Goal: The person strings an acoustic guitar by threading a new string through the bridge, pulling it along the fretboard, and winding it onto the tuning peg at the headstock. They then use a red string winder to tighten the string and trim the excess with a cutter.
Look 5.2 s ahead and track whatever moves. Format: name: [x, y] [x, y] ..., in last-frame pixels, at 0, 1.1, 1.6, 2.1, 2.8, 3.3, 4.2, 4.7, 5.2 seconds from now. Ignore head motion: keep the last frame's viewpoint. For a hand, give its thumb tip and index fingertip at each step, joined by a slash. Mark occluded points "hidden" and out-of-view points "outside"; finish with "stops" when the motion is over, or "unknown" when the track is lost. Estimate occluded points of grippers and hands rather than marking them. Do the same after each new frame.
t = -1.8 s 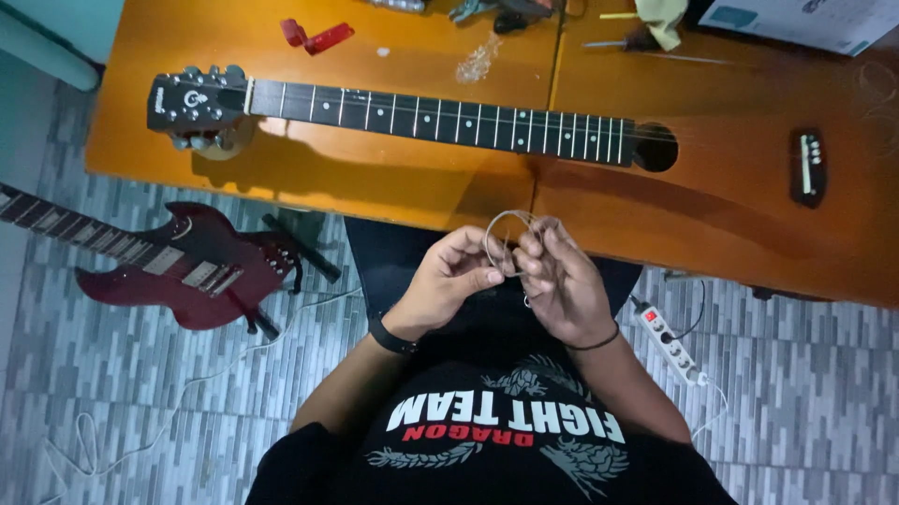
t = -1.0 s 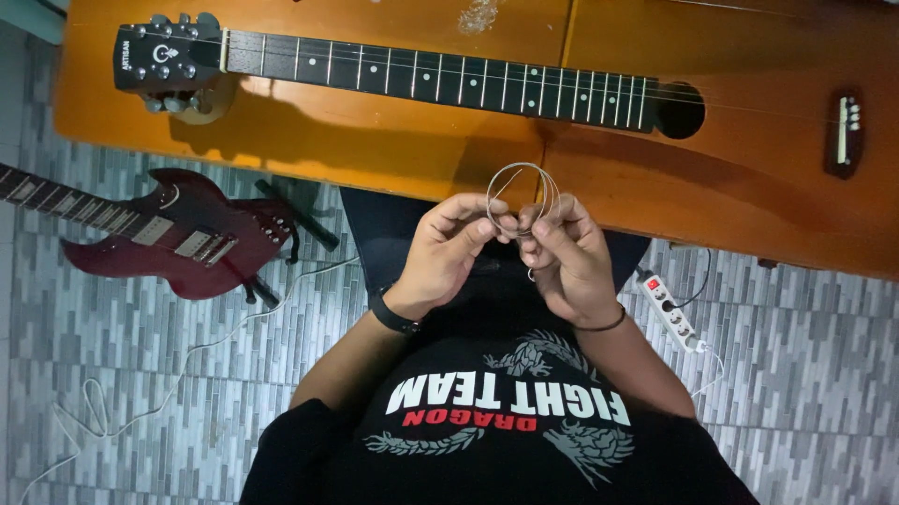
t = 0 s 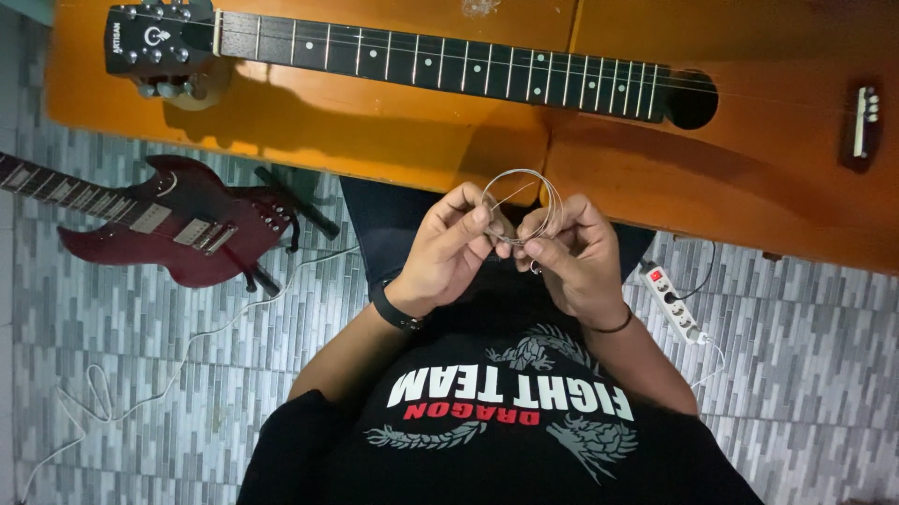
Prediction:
metal guitar string: [521, 206] [520, 196] [524, 205] [541, 230] [532, 206] [526, 218] [538, 204] [534, 202] [540, 188]
left hand: [486, 210]/[490, 217] [489, 208]/[498, 217] [491, 215]/[500, 222] [522, 242]/[525, 251] [504, 215]/[509, 222] [502, 208]/[528, 193] [510, 200]/[512, 192] stops
right hand: [526, 242]/[551, 234] [562, 220]/[571, 217] [529, 235]/[534, 233] [563, 202]/[572, 217] [586, 197]/[596, 165] [555, 242]/[538, 217] [563, 227]/[564, 210] [547, 220]/[563, 205] [556, 202]/[567, 191]

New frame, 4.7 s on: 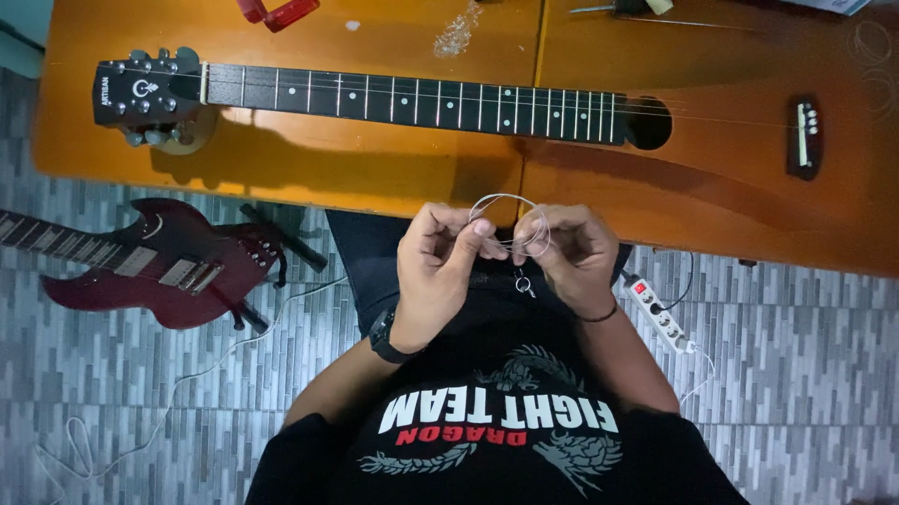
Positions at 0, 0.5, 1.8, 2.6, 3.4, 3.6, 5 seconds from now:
metal guitar string: [508, 226] [513, 212] [511, 236] [524, 239] [544, 223] [549, 223] [544, 246]
left hand: [483, 223]/[481, 219] [484, 222]/[487, 218] [486, 207]/[496, 214] [512, 229]/[515, 223] [527, 232]/[537, 199] [522, 208]/[530, 210] [558, 245]/[560, 223]
right hand: [522, 242]/[536, 227] [529, 224]/[539, 214] [532, 231]/[517, 225] [542, 206]/[528, 204] [567, 196]/[555, 196] [582, 200]/[571, 201] [567, 207]/[560, 204]

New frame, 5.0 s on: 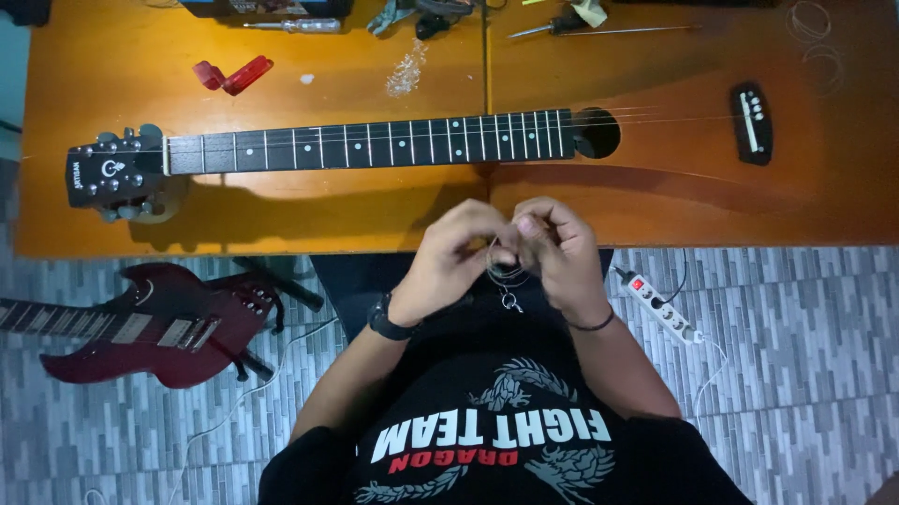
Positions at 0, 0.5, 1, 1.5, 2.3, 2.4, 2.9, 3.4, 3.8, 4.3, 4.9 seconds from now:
metal guitar string: [507, 261] [525, 240] [502, 267] [510, 237] [498, 255] [501, 254] [498, 225] [501, 221] [523, 230] [525, 208] [501, 194]
left hand: [519, 259]/[515, 238] [505, 239]/[506, 241] [483, 263]/[472, 267] [497, 235]/[505, 237] [479, 254]/[472, 245] [487, 253]/[471, 215] [472, 238]/[490, 232] [474, 242]/[488, 204] [437, 247]/[463, 228] [424, 209]/[411, 230] [432, 202]/[443, 207]
right hand: [526, 220]/[520, 218] [544, 211]/[537, 210] [504, 233]/[496, 233] [538, 228]/[525, 216] [528, 225]/[522, 219] [529, 224]/[521, 220] [518, 228]/[522, 218] [516, 221]/[509, 214] [547, 201]/[532, 204] [584, 192]/[575, 199] [662, 188]/[646, 194]

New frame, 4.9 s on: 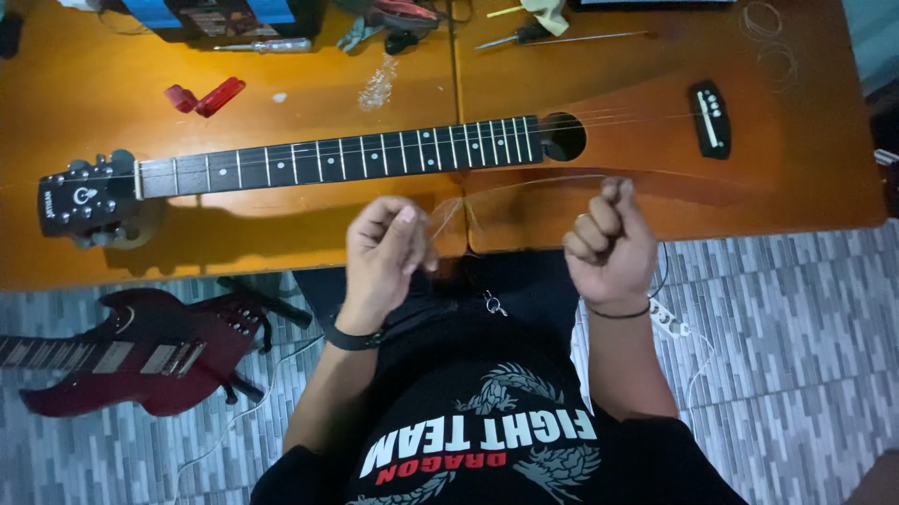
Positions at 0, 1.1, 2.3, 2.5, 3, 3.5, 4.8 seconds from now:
metal guitar string: [475, 202] [487, 237] [446, 255] [490, 229] [416, 202] [394, 166] [563, 192]
left hand: [407, 213]/[419, 217] [453, 249]/[442, 215] [413, 240]/[397, 212] [379, 226]/[375, 214] [180, 199]/[221, 247] [80, 216]/[115, 231] [519, 203]/[518, 199]
right hand: [628, 188]/[614, 195] [594, 190]/[582, 195] [479, 260]/[469, 240] [545, 240]/[534, 254] [664, 177]/[655, 214] [674, 178]/[676, 172] [630, 197]/[608, 191]

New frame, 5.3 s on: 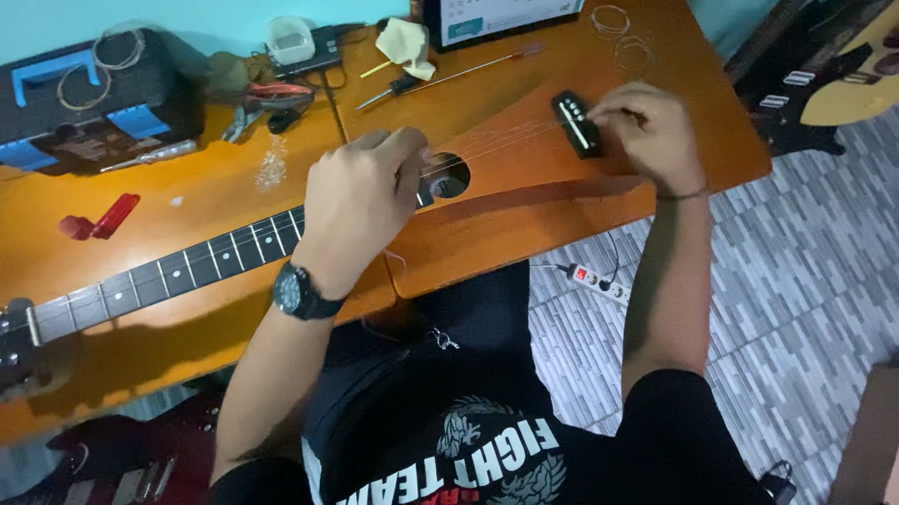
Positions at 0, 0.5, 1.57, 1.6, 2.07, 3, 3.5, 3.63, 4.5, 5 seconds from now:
metal guitar string: [471, 151] [468, 155] [472, 150] [469, 154] [461, 158] [349, 155] [340, 153] [339, 150] [475, 118] [477, 101]
white bridge pin: hidden hidden hidden hidden hidden hidden hidden hidden [506, 145] [479, 148]
left hand: [403, 158]/[417, 154] [402, 141]/[418, 145] [422, 169]/[432, 179] [422, 170]/[431, 180] [415, 171]/[426, 177] [335, 156]/[342, 153] [328, 153]/[333, 150] [327, 151]/[333, 149] [292, 129]/[323, 136] [535, 126]/[503, 118]
right hand: [604, 114]/[591, 118] [585, 114]/[579, 115] [581, 115]/[581, 119] [579, 114]/[580, 118] [574, 117]/[580, 116] [294, 10]/[292, 11] [297, 40]/[295, 46] [292, 37]/[293, 36] [515, 143]/[508, 145] [520, 156]/[522, 130]

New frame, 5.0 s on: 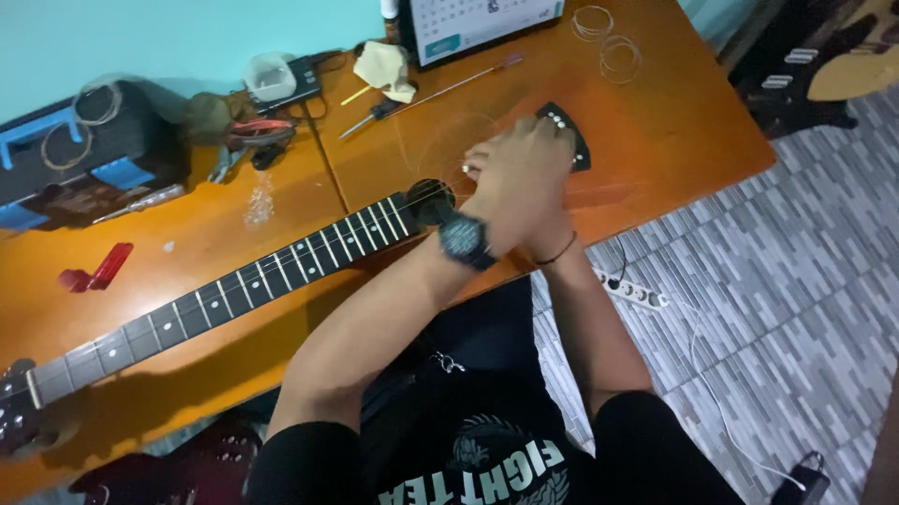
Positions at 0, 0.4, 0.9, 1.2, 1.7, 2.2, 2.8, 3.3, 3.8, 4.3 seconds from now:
metal guitar string: [457, 123] [404, 117] [518, 205] stops
white bridge pin: [465, 168] [508, 168] [580, 168] [597, 112] [591, 118] [585, 125] [570, 128] hidden hidden hidden
left hand: [516, 147]/[483, 142] [529, 140]/[547, 134] [553, 130]/[550, 127] [551, 129]/[553, 122] [557, 123]/[558, 119] [552, 134]/[555, 132] [554, 131]/[558, 126] [554, 131]/[553, 128] stops
right hand: [507, 172]/[507, 146] [461, 178]/[457, 164] [584, 178]/[575, 168] [594, 118]/[592, 105] [592, 118]/[598, 109] [586, 124]/[588, 116] [584, 126]/[582, 120] [585, 129]/[567, 128] [595, 147]/[574, 145] [595, 149]/[566, 140]

